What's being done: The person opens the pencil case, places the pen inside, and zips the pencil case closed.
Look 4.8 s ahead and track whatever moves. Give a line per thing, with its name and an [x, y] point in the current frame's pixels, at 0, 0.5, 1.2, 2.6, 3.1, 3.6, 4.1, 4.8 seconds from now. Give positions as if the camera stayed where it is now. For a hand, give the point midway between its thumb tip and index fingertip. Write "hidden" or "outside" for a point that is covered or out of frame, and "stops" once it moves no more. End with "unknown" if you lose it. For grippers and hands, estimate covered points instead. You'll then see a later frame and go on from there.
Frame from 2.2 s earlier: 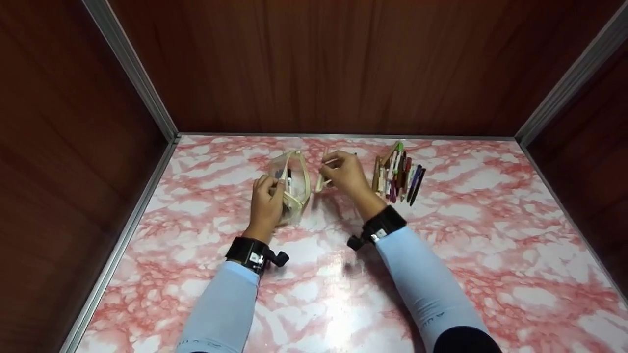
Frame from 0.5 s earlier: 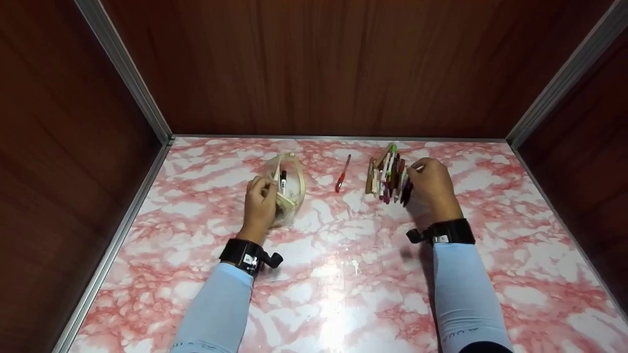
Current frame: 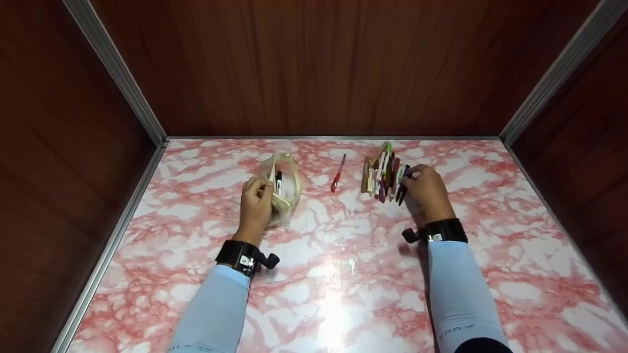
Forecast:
slim black pen: [404, 188] [403, 190] [406, 198] [367, 174] [309, 175] [282, 184] hidden hidden
right hand: [410, 173] [409, 176] [416, 182] [377, 157] [320, 161] [292, 177] [328, 169] [401, 164]

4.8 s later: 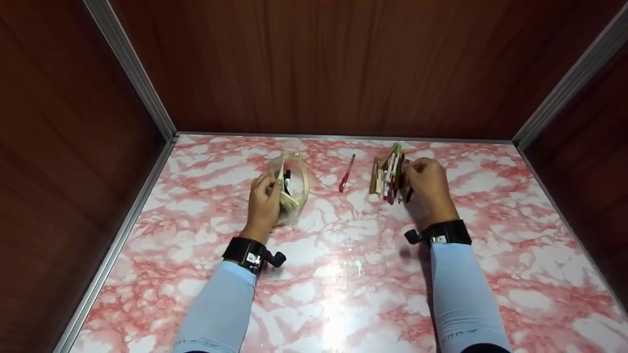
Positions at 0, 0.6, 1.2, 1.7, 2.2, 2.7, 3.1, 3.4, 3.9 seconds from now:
dark blue pen: [409, 192] [412, 186] [413, 191] [422, 188] [412, 163] [358, 162] [319, 167] [299, 176] [286, 186]
right hand: [411, 166] [417, 172] [419, 182] [425, 177] [414, 157] [364, 154] [325, 164] [304, 177] [298, 181]

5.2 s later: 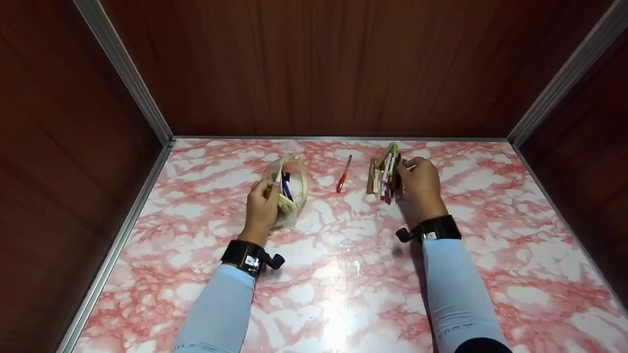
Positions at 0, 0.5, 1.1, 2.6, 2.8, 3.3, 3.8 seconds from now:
pink and red pen: [402, 176] [402, 180] [403, 179] [359, 165] [350, 166] [313, 173] [287, 184]
right hand: [406, 165] [405, 170] [409, 167] [365, 157] [354, 163] [316, 169] [289, 182]

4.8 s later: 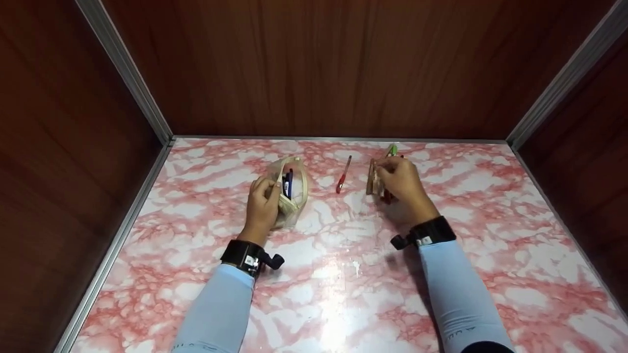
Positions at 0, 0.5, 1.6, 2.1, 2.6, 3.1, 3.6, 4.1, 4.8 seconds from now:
pale mint green pen: [402, 186] [402, 186] [402, 192] [408, 195] [415, 187] [407, 167] [376, 158] [322, 171] [282, 184]
right hand: [382, 164] [413, 165] [412, 180] [416, 180] [425, 167] [414, 157] [380, 151] [327, 165] [290, 183]

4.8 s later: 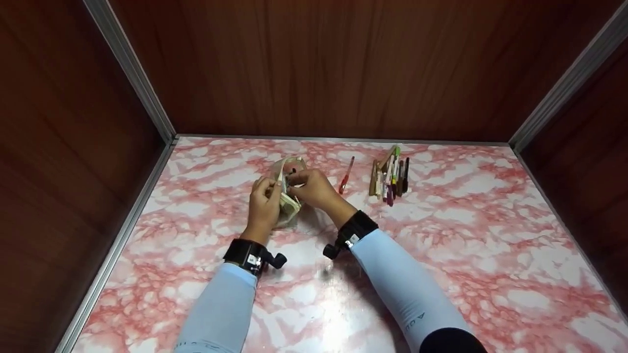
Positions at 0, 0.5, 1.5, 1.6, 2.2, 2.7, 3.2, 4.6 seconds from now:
black pen with brown band: [405, 176] [405, 176] [405, 176] [406, 175] [410, 176] [412, 182] [416, 182] [379, 163]
right hand: [293, 183] [331, 173] [413, 168] [413, 170] [410, 177] [417, 183] [420, 174] [384, 152]

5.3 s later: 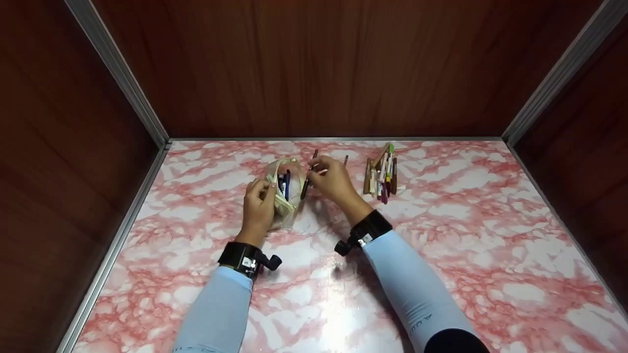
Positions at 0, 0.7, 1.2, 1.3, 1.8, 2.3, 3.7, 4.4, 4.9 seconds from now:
black pen with brown band: [308, 176] [292, 183] [285, 192] stops
dark brown pen: [394, 176] [394, 176] [394, 176] [394, 176] [394, 176] [394, 176] [403, 181] [398, 171] [378, 159]
right hand: [315, 166] [294, 177] [301, 182] [308, 180] [365, 166] [403, 161] [408, 173] [403, 160] [382, 150]

